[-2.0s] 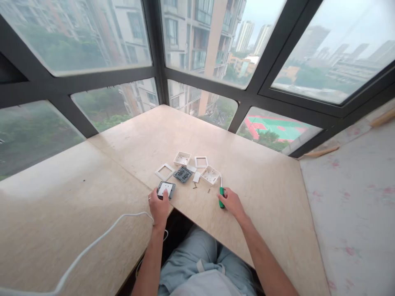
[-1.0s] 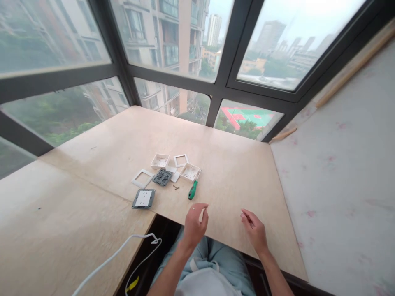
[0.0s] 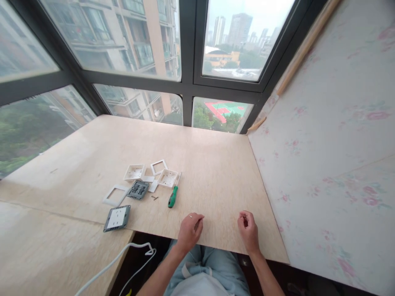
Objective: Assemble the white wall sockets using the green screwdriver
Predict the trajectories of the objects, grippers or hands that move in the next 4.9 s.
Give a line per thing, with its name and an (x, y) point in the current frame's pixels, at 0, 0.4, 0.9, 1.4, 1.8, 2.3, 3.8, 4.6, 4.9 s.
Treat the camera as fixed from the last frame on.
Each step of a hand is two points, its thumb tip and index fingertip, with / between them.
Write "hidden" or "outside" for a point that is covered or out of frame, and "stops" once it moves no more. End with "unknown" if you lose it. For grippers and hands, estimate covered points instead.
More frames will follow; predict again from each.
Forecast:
white socket back box: (169, 178) (169, 178) (169, 178) (169, 178) (169, 178) (169, 179) (223, 203) (228, 219) (230, 208)
left hand: (202, 220)/(205, 220) (201, 226)/(206, 224) (201, 237)/(207, 236) (188, 226)/(193, 225) (173, 194)/(167, 185) (173, 185)/(156, 176) (229, 223)/(212, 199) (224, 228)/(223, 200) (232, 220)/(222, 194)
right hand: (241, 217)/(241, 214) (239, 219)/(236, 214) (239, 218)/(235, 214) (238, 217)/(234, 214) (238, 217)/(235, 215) (240, 217)/(238, 215) (230, 210)/(223, 207) (229, 209)/(224, 206) (234, 211)/(235, 193)

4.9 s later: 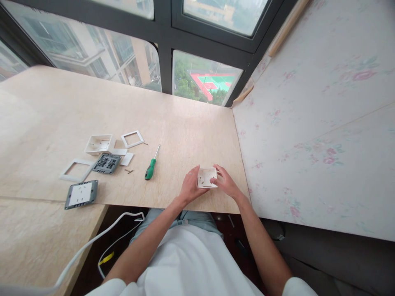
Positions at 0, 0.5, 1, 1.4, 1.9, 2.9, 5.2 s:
left hand: (209, 187)/(201, 165) (209, 187)/(202, 165) (205, 191)/(199, 166) (189, 194)/(192, 182) (187, 194)/(191, 195) (183, 199)/(187, 200) (188, 198)/(192, 186)
right hand: (211, 179)/(213, 164) (211, 187)/(216, 170) (213, 187)/(219, 171) (218, 188)/(221, 181) (194, 201)/(194, 198) (195, 194)/(198, 197) (85, 196)/(43, 205)

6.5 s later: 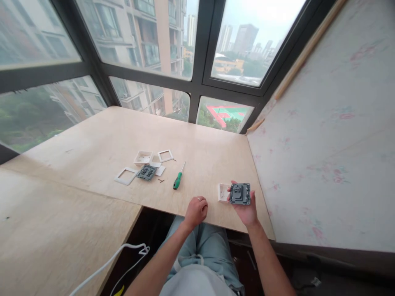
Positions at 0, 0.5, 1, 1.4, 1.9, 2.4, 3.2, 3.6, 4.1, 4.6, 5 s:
grey socket module with white face: (240, 194) (229, 188) (224, 191) (226, 192) (220, 199) stops
white socket back box: (224, 193) (224, 193) (224, 193) (226, 194) (224, 197) (222, 199) (223, 198) (223, 198) (223, 198) (222, 201) (222, 202)
left hand: (204, 206)/(208, 210) (204, 206)/(207, 209) (204, 206)/(208, 210) (205, 203)/(210, 199) (219, 207)/(220, 184) (217, 209)/(216, 187) (220, 208)/(217, 188) (220, 207)/(217, 188) (220, 208)/(216, 188) (219, 208)/(218, 189) (219, 209)/(214, 189)
right hand: (252, 190)/(232, 180) (223, 186)/(230, 184) (221, 188)/(228, 186) (225, 203)/(226, 181) (223, 209)/(221, 186) (224, 212)/(225, 189) stops

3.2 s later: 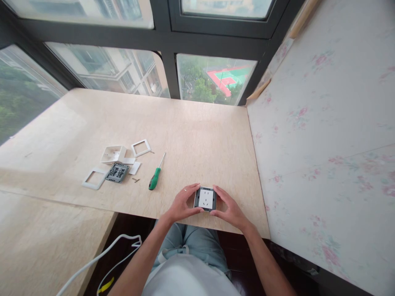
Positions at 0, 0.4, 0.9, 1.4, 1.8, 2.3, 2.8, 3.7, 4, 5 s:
left hand: (203, 211)/(201, 186) (203, 210)/(200, 185) (203, 210)/(200, 185) (203, 210)/(202, 186) (203, 210)/(199, 186) (203, 210)/(199, 186) (203, 211)/(200, 187) (198, 201)/(200, 188) (198, 201)/(201, 188) (200, 209)/(196, 185)

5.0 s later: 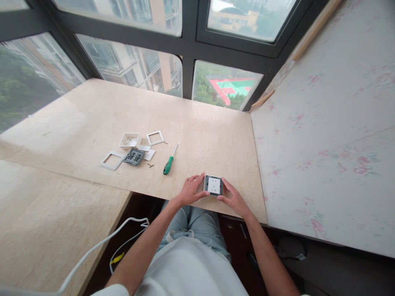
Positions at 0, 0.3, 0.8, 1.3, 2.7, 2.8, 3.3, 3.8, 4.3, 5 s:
small metal screw: (166, 143) (166, 143) (166, 143) (166, 143) (166, 143) (166, 143) (166, 143) (166, 144) (166, 146) (222, 173)
right hand: (218, 196)/(221, 178) (218, 194)/(222, 178) (218, 194)/(222, 179) (218, 194)/(221, 179) (221, 190)/(225, 175) (220, 186)/(223, 173) (171, 159)/(167, 154) unknown

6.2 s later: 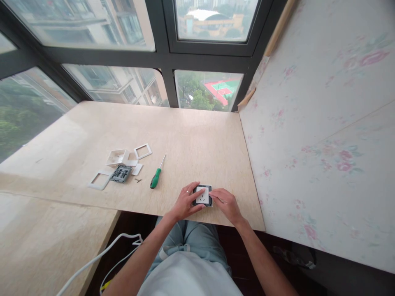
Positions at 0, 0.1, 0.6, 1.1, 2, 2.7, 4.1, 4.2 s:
left hand: (203, 206)/(204, 190) (203, 206)/(204, 190) (204, 208)/(205, 191) (204, 208)/(205, 190) (204, 207)/(205, 190) (198, 201)/(194, 180) (138, 185)/(136, 186) (137, 182)/(136, 184)
right hand: (213, 195)/(207, 194) (213, 196)/(207, 194) (210, 196)/(204, 196) (210, 196)/(205, 195) (212, 199)/(206, 195) (206, 211)/(212, 184) (209, 207)/(214, 186) (209, 208)/(214, 186)

